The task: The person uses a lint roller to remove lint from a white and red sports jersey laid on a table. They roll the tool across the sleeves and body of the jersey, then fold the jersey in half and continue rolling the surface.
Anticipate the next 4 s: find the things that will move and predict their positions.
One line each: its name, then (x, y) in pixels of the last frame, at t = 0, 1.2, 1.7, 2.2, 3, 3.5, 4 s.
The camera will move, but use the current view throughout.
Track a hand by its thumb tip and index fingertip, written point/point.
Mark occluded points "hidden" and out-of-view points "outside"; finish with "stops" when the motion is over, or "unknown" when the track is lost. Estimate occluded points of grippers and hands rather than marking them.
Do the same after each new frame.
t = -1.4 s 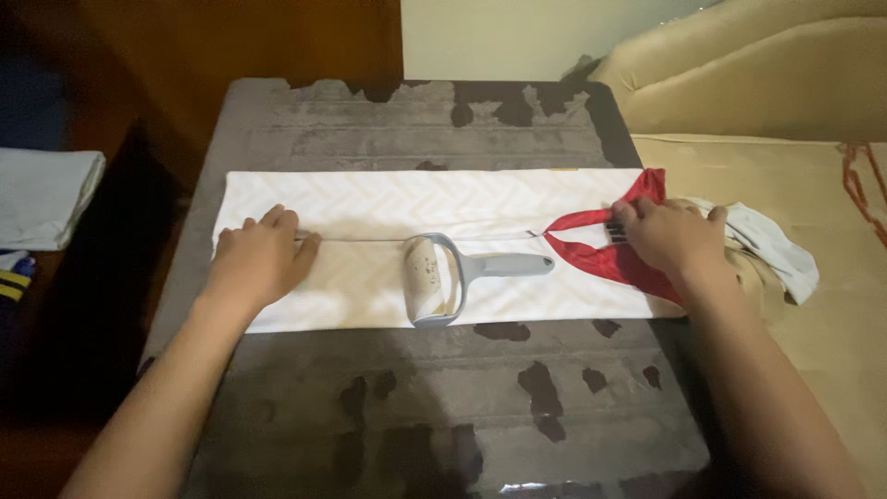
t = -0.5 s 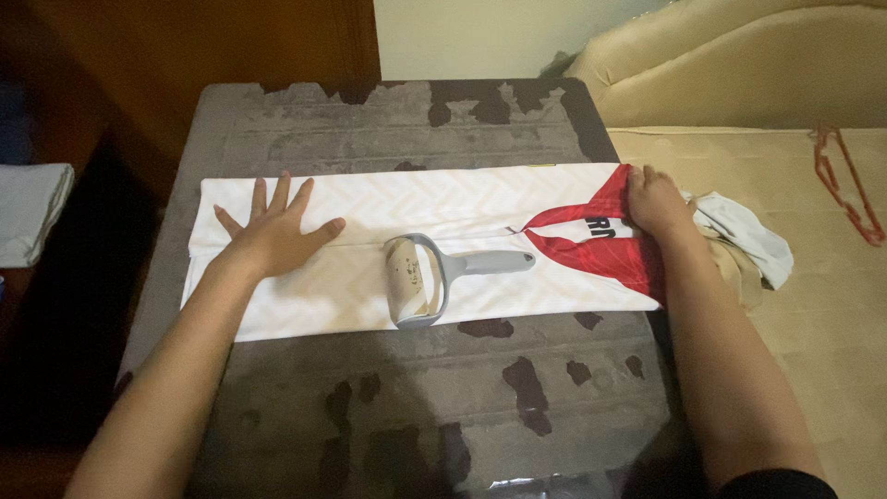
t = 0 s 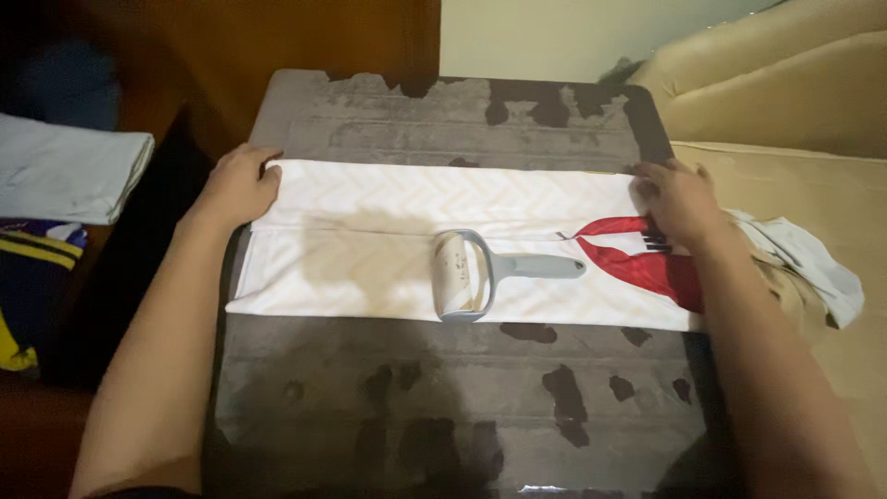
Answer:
gray lint roller: (466, 274) (466, 274) (466, 274) (494, 238) (682, 206) stops
left hand: (277, 169)/(278, 150) (286, 222)/(288, 211) (294, 220)/(289, 215) (369, 211)/(362, 180) (600, 207)/(594, 189) (616, 203)/(592, 192) (624, 223)/(593, 176)
right hand: (643, 186)/(636, 171) (563, 238)/(560, 226) (564, 238)/(555, 221) (555, 254)/(560, 236) (720, 217)/(723, 224) (732, 213)/(723, 231) (728, 218)/(722, 237)

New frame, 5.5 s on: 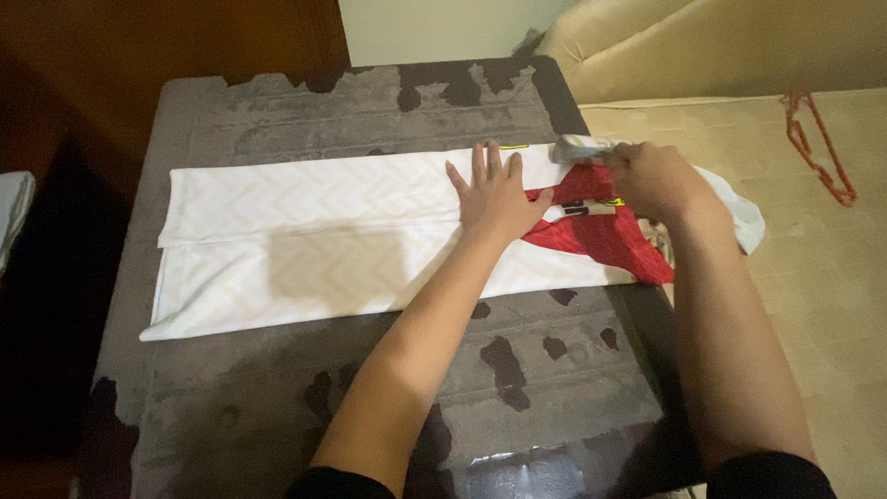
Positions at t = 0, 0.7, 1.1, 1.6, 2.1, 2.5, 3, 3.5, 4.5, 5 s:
gray lint roller: (588, 151) (588, 177) (587, 182) (587, 191) (548, 188) (549, 185) (544, 177) (541, 148) (541, 166) (545, 192)
left hand: (546, 195)/(512, 154) (544, 197)/(511, 153) (544, 198)/(511, 153) (538, 178)/(511, 154) (499, 190)/(481, 159) (500, 195)/(481, 160) stops
right hand: (612, 157)/(616, 167) (627, 183)/(628, 199) (632, 189)/(626, 205) (630, 192)/(624, 207) (582, 194)/(582, 200) (577, 194)/(583, 200) (574, 185)/(578, 196) (557, 170)/(551, 163) (566, 179)/(569, 189) (582, 202)/(592, 217)

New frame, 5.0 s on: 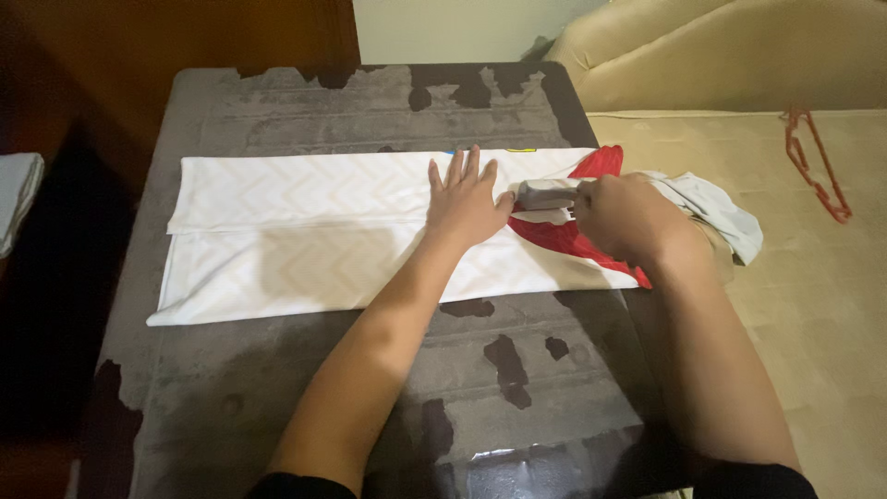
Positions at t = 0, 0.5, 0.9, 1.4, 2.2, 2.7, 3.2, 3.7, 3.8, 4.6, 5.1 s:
gray lint roller: (553, 194) (553, 187) (526, 176) (515, 183) (505, 153) (506, 156) (511, 184) (519, 201) (515, 196) (489, 185) (469, 201)
left hand: (506, 198)/(489, 161) (507, 192)/(489, 162) (468, 191)/(458, 161) (470, 211)/(452, 169) (471, 215)/(452, 171) (470, 215)/(451, 171) (469, 213)/(450, 169) (467, 213)/(451, 168) (466, 214)/(452, 170) (416, 201)/(407, 172) (414, 209)/(402, 173)
right hand: (591, 205)/(600, 220) (587, 200)/(597, 211) (556, 197)/(554, 206) (532, 200)/(537, 209) (519, 181)/(521, 169) (514, 186)/(518, 171) (526, 198)/(524, 201) (549, 213)/(547, 215) (546, 209)/(548, 210) (508, 217)/(513, 210) (480, 235)/(488, 225)

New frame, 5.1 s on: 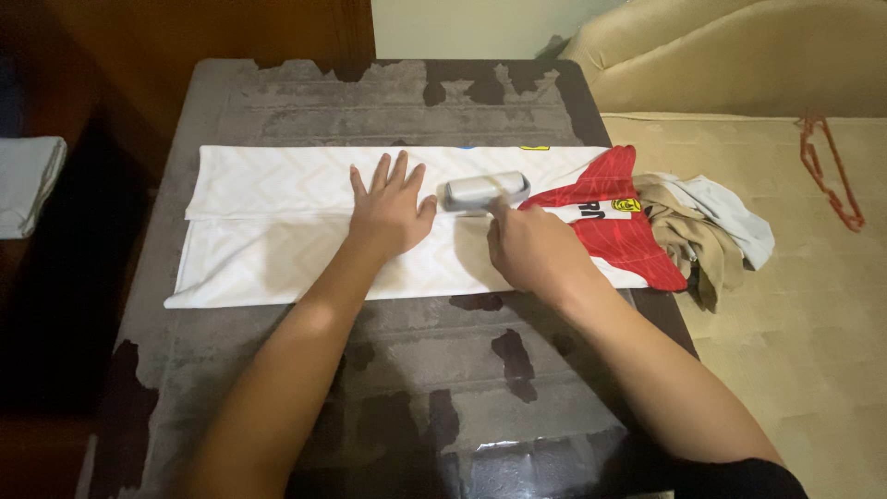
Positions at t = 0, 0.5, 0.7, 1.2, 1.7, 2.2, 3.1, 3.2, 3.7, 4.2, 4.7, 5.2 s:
gray lint roller: (486, 193) (480, 159) (483, 171) (481, 161) (478, 146) (482, 168) (490, 198) (488, 195) (447, 192) (437, 173) (433, 151) (433, 154)
left hand: (430, 201)/(419, 165) (432, 202)/(420, 165) (432, 203)/(419, 164) (433, 202)/(419, 166) (433, 203)/(420, 167) (433, 202)/(420, 165) (431, 200)/(418, 163) (430, 200)/(419, 164) (388, 193)/(377, 160) stops
right hand: (497, 227)/(504, 217) (486, 201)/(492, 183) (491, 203)/(496, 191) (487, 186)/(494, 179) (477, 183)/(486, 167) (489, 198)/(495, 198) (501, 221)/(513, 230) (501, 219)/(513, 228) (459, 224)/(467, 217) (440, 216)/(450, 195) (435, 200)/(444, 164) (437, 196)/(444, 167)

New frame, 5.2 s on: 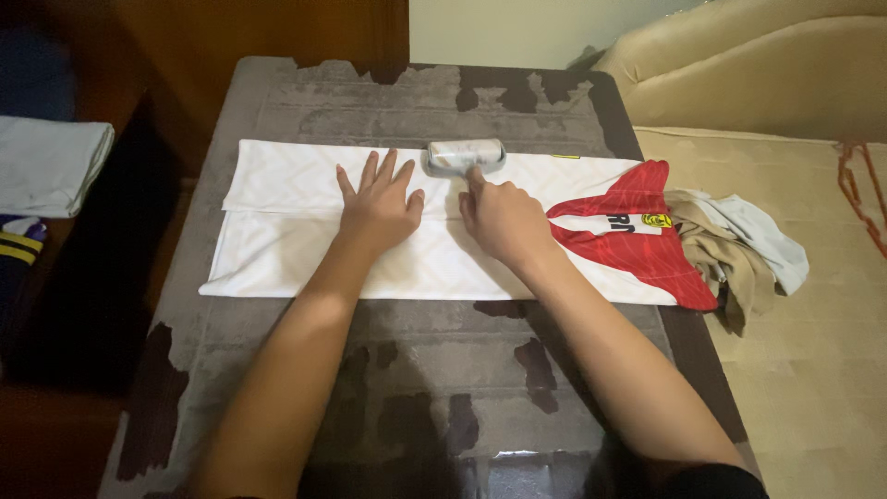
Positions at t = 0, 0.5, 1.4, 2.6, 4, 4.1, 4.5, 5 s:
gray lint roller: (464, 158) (468, 176) (471, 201) (442, 196) (403, 178) (404, 180) (407, 157) (407, 156)
left hand: (417, 195)/(407, 164) (418, 196)/(409, 163) (418, 196)/(408, 162) (454, 276)/(418, 212) (404, 231)/(394, 189) (407, 226)/(394, 189) (410, 210)/(397, 167) (411, 210)/(397, 165)
right hand: (466, 199)/(474, 172) (471, 212)/(481, 193) (470, 235)/(488, 233) (449, 214)/(448, 258) (460, 220)/(459, 189) stops

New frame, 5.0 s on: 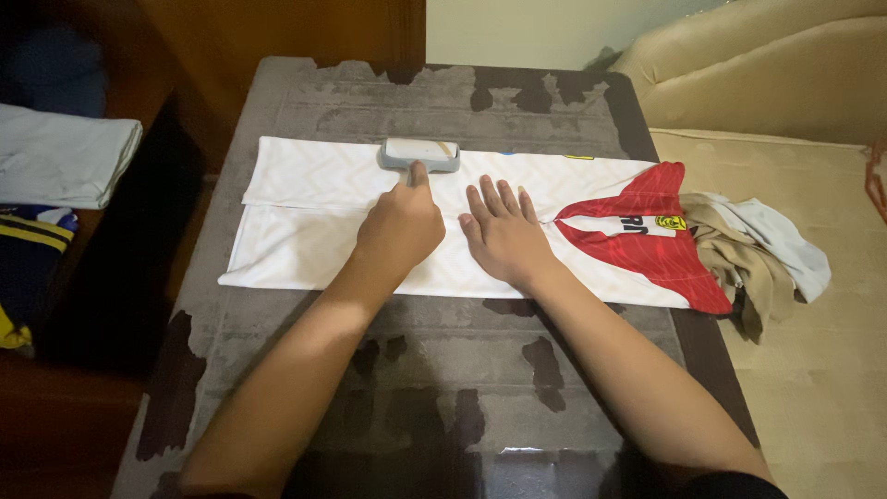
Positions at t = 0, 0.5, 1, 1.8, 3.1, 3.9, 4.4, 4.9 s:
gray lint roller: (420, 155) (418, 173) (414, 194) (368, 199) (378, 156) (373, 182) (372, 199) (339, 198)
left hand: (423, 209)/(410, 165) (418, 226)/(409, 191) (412, 248)/(400, 205) (354, 229)/(357, 224) (381, 207)/(370, 167) (367, 229)/(365, 193) (363, 233)/(365, 216) (315, 225)/(319, 216)
right hand: (467, 219)/(473, 188) (467, 221)/(474, 189) (470, 221)/(474, 190) (444, 241)/(445, 207) (445, 242)/(444, 210) (445, 243)/(444, 210) (445, 242)/(444, 208) (441, 244)/(433, 198)

